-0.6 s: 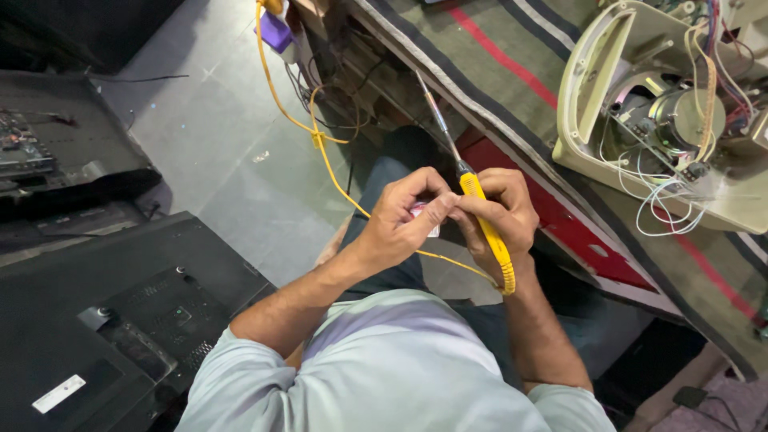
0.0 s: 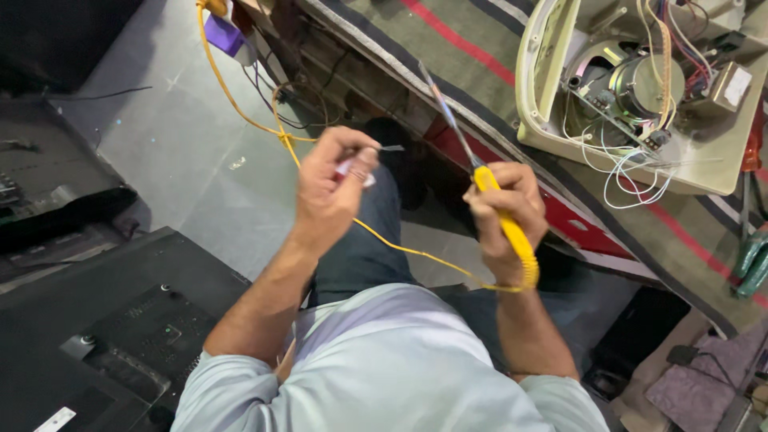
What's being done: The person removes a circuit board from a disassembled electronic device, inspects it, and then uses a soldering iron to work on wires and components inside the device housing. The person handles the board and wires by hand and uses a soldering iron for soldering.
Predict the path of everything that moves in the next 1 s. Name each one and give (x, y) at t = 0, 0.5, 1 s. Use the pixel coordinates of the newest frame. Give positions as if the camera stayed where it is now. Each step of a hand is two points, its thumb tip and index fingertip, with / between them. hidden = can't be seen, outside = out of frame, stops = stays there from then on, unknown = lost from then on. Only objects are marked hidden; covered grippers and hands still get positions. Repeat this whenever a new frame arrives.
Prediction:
yellow soldering iron: (484, 178) (511, 211) (513, 211)
small spool of solder wire: (353, 169) (377, 183) (406, 198)
left hand: (377, 156)/(380, 152) (417, 169)/(417, 156) (443, 189)/(443, 178)
right hand: (475, 205)/(477, 199) (541, 212)/(523, 208) (536, 208)/(522, 206)

